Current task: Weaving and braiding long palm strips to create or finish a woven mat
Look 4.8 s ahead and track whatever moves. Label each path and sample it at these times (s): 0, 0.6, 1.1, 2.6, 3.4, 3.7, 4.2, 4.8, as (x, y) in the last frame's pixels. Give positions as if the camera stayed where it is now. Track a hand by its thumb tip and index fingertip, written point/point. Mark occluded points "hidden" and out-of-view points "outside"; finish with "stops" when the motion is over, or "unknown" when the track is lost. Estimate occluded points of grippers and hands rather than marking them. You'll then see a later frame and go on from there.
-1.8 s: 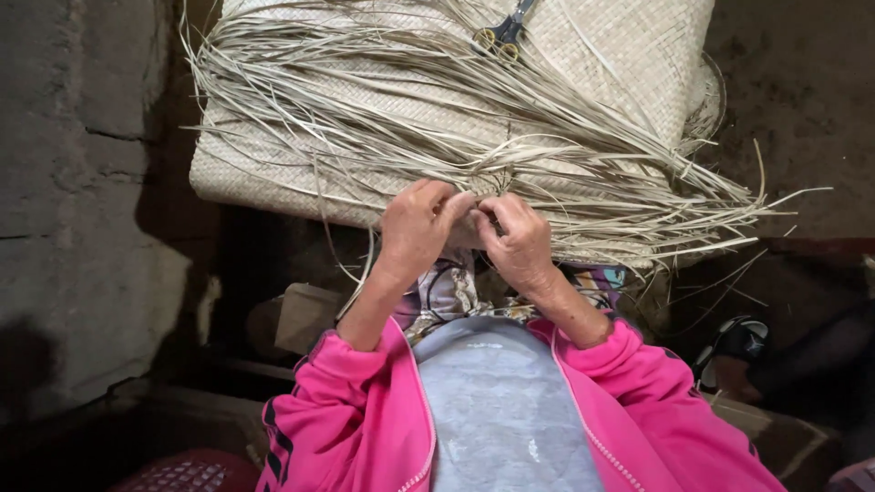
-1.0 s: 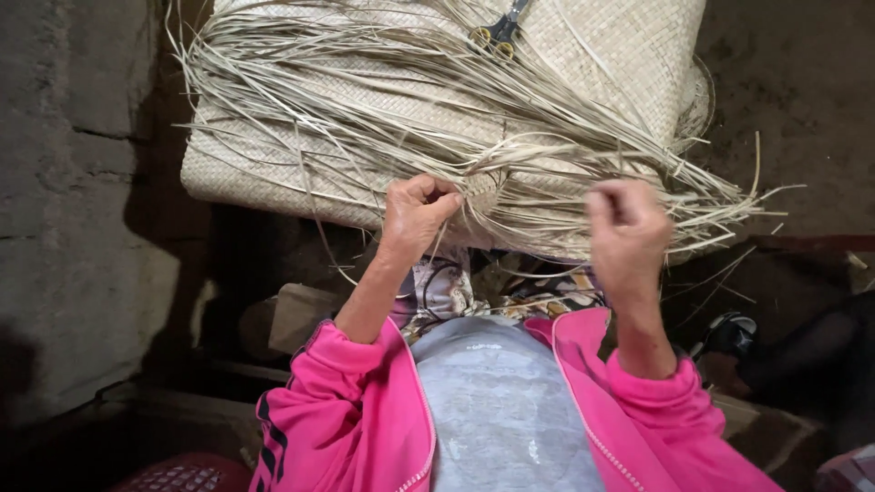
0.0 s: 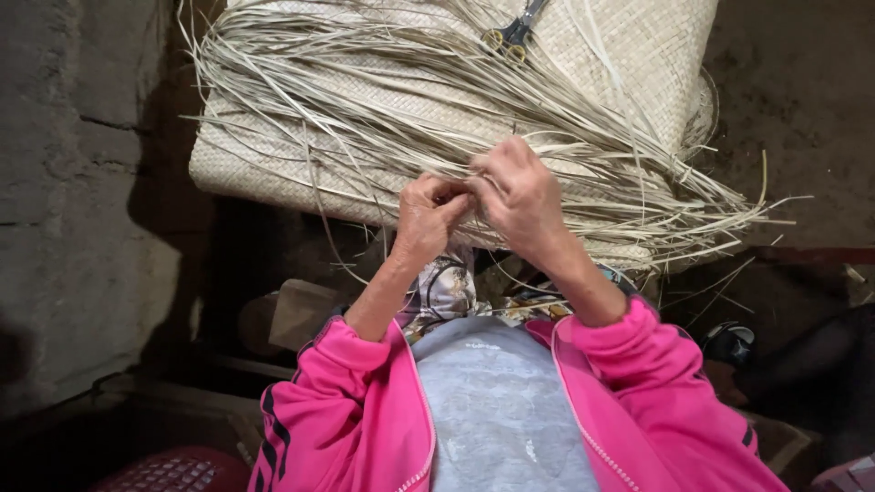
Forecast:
right hand: (467, 182)/(469, 176) (462, 192)/(460, 185) (470, 210)/(475, 200) (485, 221)/(491, 217) (498, 207)/(479, 190) (497, 205)/(477, 188) (477, 182)/(469, 175) (477, 202)/(473, 201)

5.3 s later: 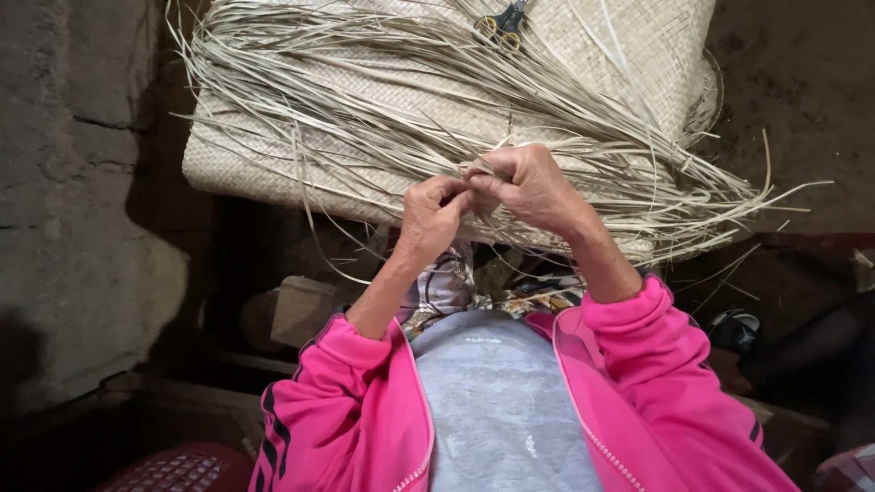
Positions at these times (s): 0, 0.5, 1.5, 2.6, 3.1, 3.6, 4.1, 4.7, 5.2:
left hand: (474, 195)/(473, 191) (475, 194)/(475, 191) (471, 197)/(470, 200) (445, 187)/(444, 185) (478, 186)/(468, 183) (481, 185)/(473, 178) (479, 177)/(474, 181) (476, 178)/(465, 171) (471, 195)/(471, 184)
right hand: (467, 188)/(469, 191) (473, 169)/(483, 174) (592, 228)/(692, 201) (489, 220)/(507, 227) (486, 219)/(500, 220) (478, 188)/(475, 175) (406, 283)/(401, 279) (487, 229)/(484, 193) (487, 223)/(493, 188)

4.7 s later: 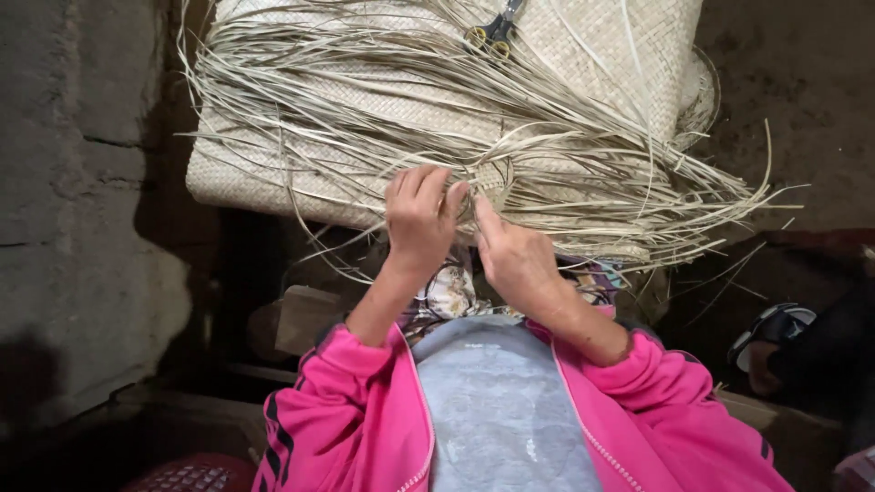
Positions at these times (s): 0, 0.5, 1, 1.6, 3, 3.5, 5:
left hand: (465, 183)/(455, 176) (463, 200)/(462, 189) (465, 200)/(466, 192) (466, 191)/(466, 184) (476, 181)/(466, 179) (471, 185)/(469, 183) (470, 180)/(476, 177)
right hand: (479, 232)/(475, 197) (480, 226)/(484, 192) (461, 189)/(465, 184) (466, 189)/(462, 188) (476, 165)/(471, 157) (449, 184)/(445, 173) (463, 171)/(466, 159)

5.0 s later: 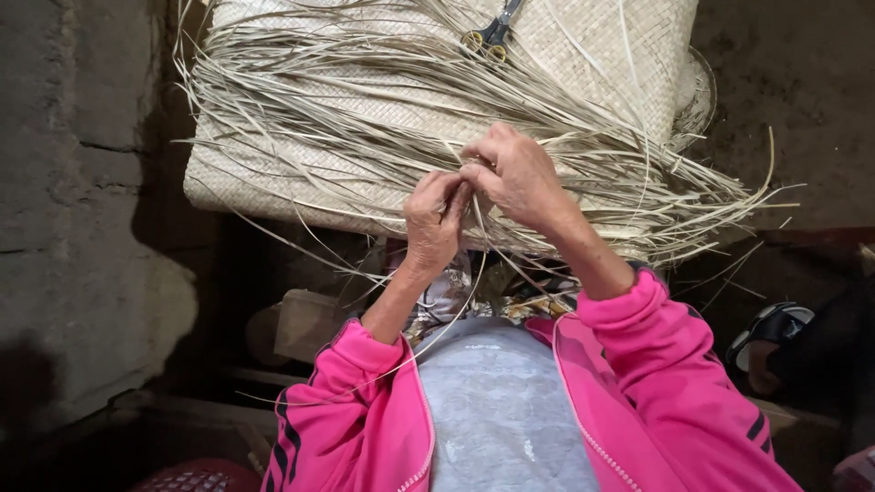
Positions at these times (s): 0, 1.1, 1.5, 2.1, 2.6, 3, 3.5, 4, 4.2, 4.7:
small woven piece with long palm strips: (476, 191) (478, 186) (484, 189) (492, 194) (479, 197) (488, 177) (488, 179) (491, 177) (500, 164) (498, 163)
left hand: (468, 183)/(475, 180) (463, 175)/(469, 180) (464, 176)/(469, 183) (461, 184)/(465, 184) (462, 173)/(466, 183) (449, 242)/(449, 252) (424, 182)/(452, 178) outside (346, 19)/(290, 33) (472, 181)/(477, 178)
right hand: (461, 175)/(464, 162) (474, 206)/(469, 181) (480, 210)/(484, 203) (696, 145)/(706, 129) (458, 249)/(486, 165) (518, 224)/(515, 189) (511, 239)/(500, 243) (510, 248)/(493, 237) (503, 223)/(492, 223) (502, 221)/(495, 228)

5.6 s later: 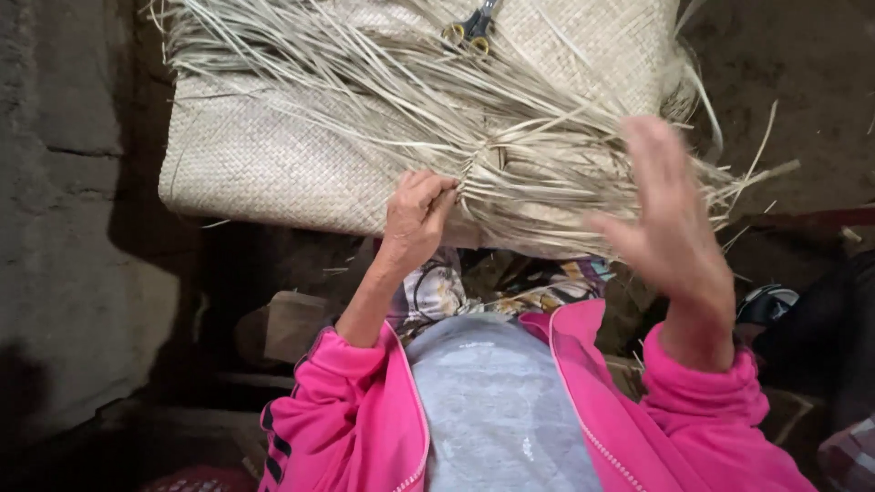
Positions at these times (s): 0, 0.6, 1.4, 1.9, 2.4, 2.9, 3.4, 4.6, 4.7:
small woven piece with long palm strips: (479, 169) (477, 170) (488, 168) (485, 173) (484, 174) (488, 177) (488, 176) (479, 190) (483, 192)
left hand: (454, 199)/(457, 189) (456, 191)/(464, 187) (482, 192)/(477, 187) (469, 202)/(466, 195) (471, 203)/(471, 189) (475, 205)/(475, 189) (477, 205)/(476, 187) (465, 207)/(459, 213) (470, 207)/(463, 213)
right hand: (582, 216)/(614, 131) (480, 196)/(488, 204) (492, 195)/(497, 205) (507, 208)/(499, 192) (504, 193)/(495, 176) (482, 217)/(495, 204) (487, 209)/(487, 204) (669, 82)/(615, 115) outside

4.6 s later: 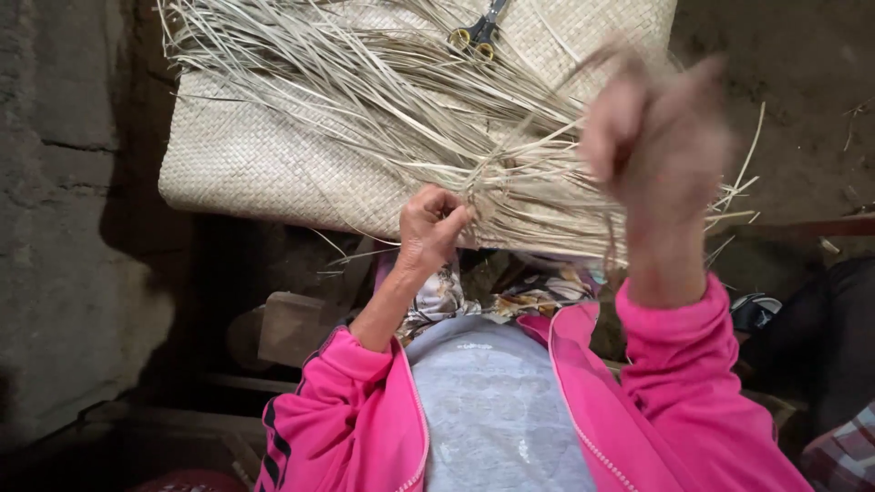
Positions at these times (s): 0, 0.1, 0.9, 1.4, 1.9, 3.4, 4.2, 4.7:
small woven piece with long palm strips: (484, 194) (488, 197) (488, 200) (488, 196) (491, 199) (473, 203) stops
left hand: (468, 212)/(462, 217) (472, 212)/(465, 217) (473, 215)/(463, 222) (472, 206)/(462, 212) (478, 207)/(463, 211) (452, 219)/(455, 220) (450, 216)/(443, 218) (443, 219)/(439, 218)
right hand: (674, 92)/(622, 122) (768, 11)/(622, 1) (593, 90)/(532, 76) (572, 195)/(574, 187) (486, 233)/(507, 222) (473, 238)/(489, 242) (468, 237)/(485, 241) (482, 215)/(485, 193)

